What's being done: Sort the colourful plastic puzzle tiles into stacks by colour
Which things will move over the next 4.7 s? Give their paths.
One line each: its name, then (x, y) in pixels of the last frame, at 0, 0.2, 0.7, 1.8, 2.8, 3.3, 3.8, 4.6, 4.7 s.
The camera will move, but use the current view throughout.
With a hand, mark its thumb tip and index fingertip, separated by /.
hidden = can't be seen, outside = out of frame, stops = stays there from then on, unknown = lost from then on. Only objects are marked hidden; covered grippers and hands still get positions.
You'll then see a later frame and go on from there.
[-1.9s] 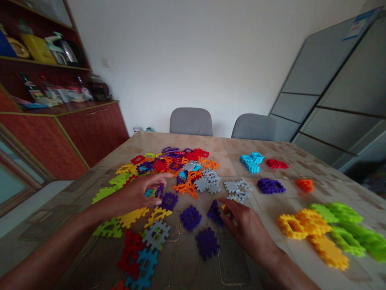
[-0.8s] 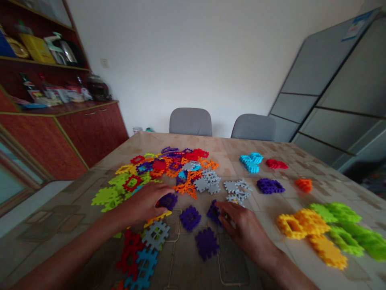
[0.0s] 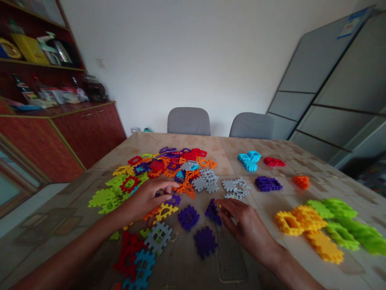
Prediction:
purple window tile: (174, 200) (176, 205) (188, 215) (187, 218) (185, 206) (194, 189) hidden hidden hidden
stack of purple square tiles: (189, 217) (189, 217) (189, 217) (187, 221) (185, 208) (194, 191) hidden hidden hidden
stack of purple triangle tiles: (212, 212) (213, 212) (213, 211) (213, 210) (211, 208) (226, 205) (295, 188) (288, 191) (287, 191)
left hand: (171, 194)/(178, 188) (178, 194)/(184, 188) (194, 201)/(200, 194) (180, 225)/(201, 210) (177, 214)/(195, 192) (192, 196)/(200, 175) unknown
right hand: (222, 212)/(213, 206) (221, 212)/(212, 207) (222, 211)/(213, 207) (219, 225)/(213, 200) (218, 221)/(210, 199) (232, 218)/(223, 196) (295, 194)/(294, 181) (287, 195)/(286, 186) (283, 194)/(285, 187)

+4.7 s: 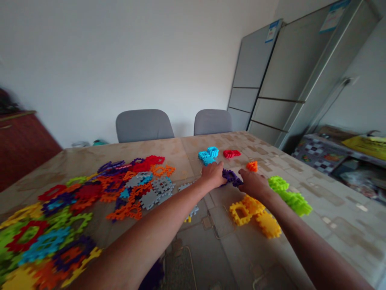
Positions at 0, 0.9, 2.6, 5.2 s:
left hand: (226, 177)/(222, 169) (186, 188)/(190, 176) (39, 277)/(65, 258) (226, 181)/(224, 171)
right hand: (238, 184)/(239, 177) (234, 185)/(237, 179) (220, 170)/(217, 162) unknown

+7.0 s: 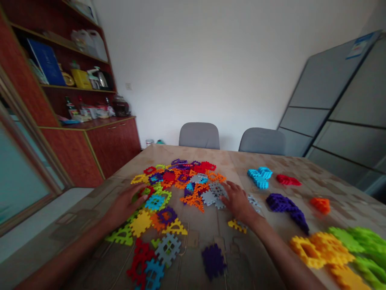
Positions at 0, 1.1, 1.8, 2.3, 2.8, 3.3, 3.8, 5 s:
pile of mixed colourful tiles: (171, 188) (174, 188) (178, 199) (173, 205) stops
solid grey square tile: (209, 198) (209, 198) (209, 198) (209, 198) (209, 198) (209, 198) (209, 198) (226, 284)
left hand: (147, 194)/(148, 187) (170, 162)/(170, 159) (172, 166)/(174, 167) (155, 176)/(158, 176) (162, 170)/(161, 170) (164, 175)/(164, 174) (181, 236)/(192, 224) (208, 271)/(226, 263)
right hand: (221, 197)/(219, 185) (205, 164)/(206, 160) (208, 171)/(208, 170) unknown

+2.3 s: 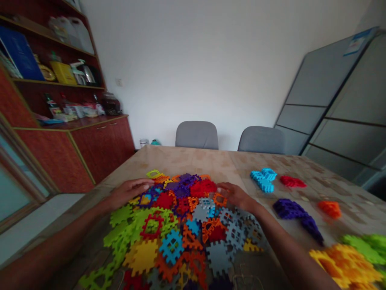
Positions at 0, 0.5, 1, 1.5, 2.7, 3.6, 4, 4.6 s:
solid grey square tile: (219, 257) (219, 257) (219, 257) (219, 257) outside outside outside outside
grey window tile: hidden hidden hidden hidden (241, 252) (253, 288) outside outside
left hand: (150, 185)/(153, 183) (158, 175)/(157, 176) (160, 184)/(161, 181) (183, 263)/(196, 246) outside outside outside (215, 280)/(224, 270)

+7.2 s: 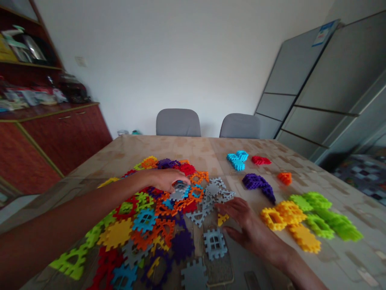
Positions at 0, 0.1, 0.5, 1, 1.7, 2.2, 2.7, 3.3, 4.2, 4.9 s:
grey window tile: (180, 187) (182, 187) (215, 238) (217, 245) (214, 243) stops
left hand: (174, 193)/(189, 186) (175, 192)/(190, 183) (211, 256)/(226, 214) (212, 260)/(225, 224) (186, 215)/(193, 201) (174, 191)/(177, 181) (174, 195)/(178, 185) (171, 193)/(177, 184) (163, 189)/(171, 181) (127, 259)/(148, 225)
right hand: (226, 229)/(213, 209) (228, 221)/(217, 206) (239, 204)/(230, 194) (239, 205)/(230, 196) (223, 214)/(217, 196) (234, 241)/(209, 211) (219, 255)/(210, 213) (226, 255)/(205, 215) (227, 269)/(204, 224) (227, 272)/(204, 223)

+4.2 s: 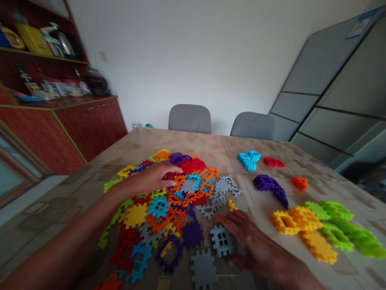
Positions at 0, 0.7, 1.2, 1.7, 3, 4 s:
grey window tile: (221, 241) (221, 241) (221, 241) (221, 241) (220, 243) (303, 175)
grey window tile: (221, 238) (221, 238) (221, 238) (221, 238) (220, 241) (304, 174)
grey window tile: (149, 233) (149, 233) (151, 231) (159, 225) (225, 238) (309, 173)
left hand: (176, 181)/(183, 173) (141, 239)/(160, 212) (143, 236)/(166, 204) (141, 232)/(171, 198) (200, 237)/(211, 241) unknown
right hand: (234, 262)/(213, 218) (233, 265)/(213, 216) (235, 267)/(213, 217) (237, 239)/(225, 202) (225, 269)/(207, 220) (304, 185)/(298, 174)

